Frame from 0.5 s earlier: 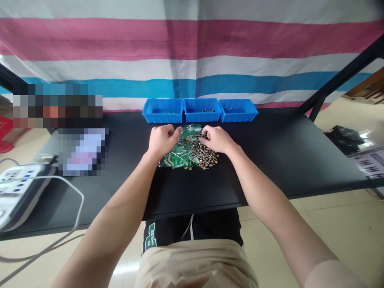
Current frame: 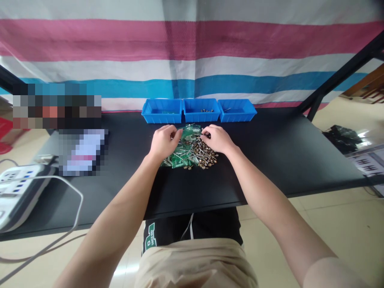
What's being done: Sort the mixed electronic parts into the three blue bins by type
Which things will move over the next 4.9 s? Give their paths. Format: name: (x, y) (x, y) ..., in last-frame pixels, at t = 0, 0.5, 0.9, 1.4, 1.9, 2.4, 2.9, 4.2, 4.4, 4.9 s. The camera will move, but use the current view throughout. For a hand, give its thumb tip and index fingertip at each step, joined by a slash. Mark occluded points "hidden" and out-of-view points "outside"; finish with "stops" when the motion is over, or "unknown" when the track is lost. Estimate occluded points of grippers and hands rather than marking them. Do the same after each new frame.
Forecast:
thin silver pin: hidden hidden (200, 132) (192, 137) (193, 136) (231, 109) (229, 111) hidden hidden hidden
left hand: (180, 131)/(173, 140) (179, 132)/(179, 133) (179, 133)/(180, 134) (191, 139)/(193, 137) (188, 137)/(190, 139) (185, 134)/(187, 129) unknown
right hand: (202, 137)/(202, 137) (203, 137)/(201, 138) (202, 135)/(199, 135) (193, 139)/(190, 141) (194, 138)/(195, 140) (235, 114)/(234, 113) (235, 112)/(236, 115) (204, 140)/(207, 140) (203, 140)/(207, 140) (210, 136)/(209, 139)

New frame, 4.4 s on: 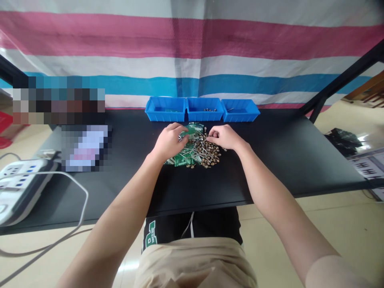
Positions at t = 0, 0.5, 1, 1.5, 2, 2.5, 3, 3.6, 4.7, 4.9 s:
small metal component with leads: hidden (211, 134) (209, 132) (199, 135) (196, 135) (202, 129) (232, 111) (211, 112) hidden hidden
right hand: (206, 139)/(210, 139) (213, 135)/(211, 138) (210, 131)/(214, 138) (196, 136)/(203, 137) (193, 138)/(198, 134) (202, 129)/(202, 132) (236, 113)/(234, 114) (216, 112)/(212, 115) (204, 145)/(204, 139) (204, 144)/(205, 141)

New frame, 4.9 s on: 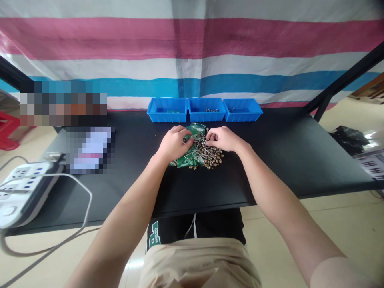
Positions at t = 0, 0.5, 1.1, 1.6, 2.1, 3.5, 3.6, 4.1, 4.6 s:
small metal component with leads: hidden (206, 142) (203, 133) (199, 132) (197, 133) (216, 111) (215, 111) (215, 111) hidden
left hand: (192, 138)/(192, 136) (192, 138)/(192, 136) (195, 137)/(195, 134) (199, 140)/(197, 142) (196, 136)/(195, 138) stops
right hand: (206, 144)/(207, 142) (209, 145)/(206, 142) (204, 135)/(204, 136) (196, 129)/(200, 132) (197, 133)/(199, 136) (220, 111)/(218, 113) (218, 112)/(215, 114) (218, 112)/(215, 113) (211, 123)/(208, 123)

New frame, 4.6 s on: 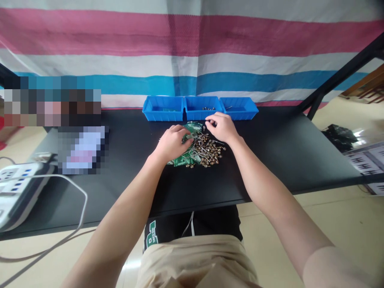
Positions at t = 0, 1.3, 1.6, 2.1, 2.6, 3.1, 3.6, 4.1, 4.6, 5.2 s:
small metal component with leads: hidden hidden hidden hidden hidden (201, 135) (202, 128) (195, 133) (193, 132) (191, 133)
right hand: (207, 122)/(204, 121) (200, 139)/(202, 139) (201, 138)/(204, 140) (202, 137)/(204, 138) (201, 135)/(204, 133) (202, 136)/(205, 138) (203, 128)/(206, 133) (196, 132)/(198, 139) (195, 134)/(192, 134) (194, 139)/(189, 136)

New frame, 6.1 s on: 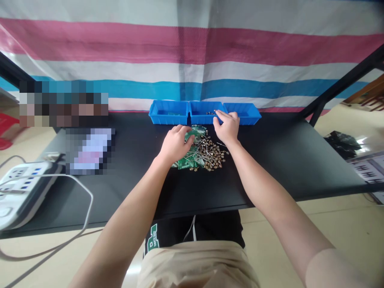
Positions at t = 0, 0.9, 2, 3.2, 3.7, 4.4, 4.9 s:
small metal component with leads: hidden hidden (200, 142) (198, 134) stops
left hand: (193, 135)/(192, 131) (193, 138)/(194, 135) (192, 138)/(193, 135) (196, 137)/(198, 137) stops
right hand: (216, 117)/(215, 111) (198, 147)/(200, 137) (200, 144)/(202, 144) (197, 136)/(198, 136) stops

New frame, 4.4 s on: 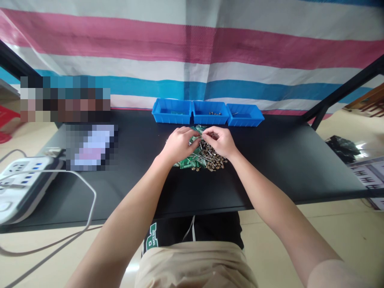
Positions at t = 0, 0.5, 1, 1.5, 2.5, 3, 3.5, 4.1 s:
small metal component with leads: (201, 135) (200, 136) (201, 136) (200, 135) (204, 129) (220, 107) hidden hidden
left hand: (199, 139)/(200, 137) (199, 140)/(199, 138) (201, 140)/(200, 138) (199, 138)/(199, 137) (196, 134)/(194, 130) (195, 135)/(194, 131) stops
right hand: (200, 136)/(201, 138) (199, 137)/(201, 138) (199, 138)/(203, 139) (201, 137)/(200, 138) (205, 132)/(202, 128) (212, 124)/(220, 108) (212, 124)/(216, 113) (202, 142)/(203, 137)

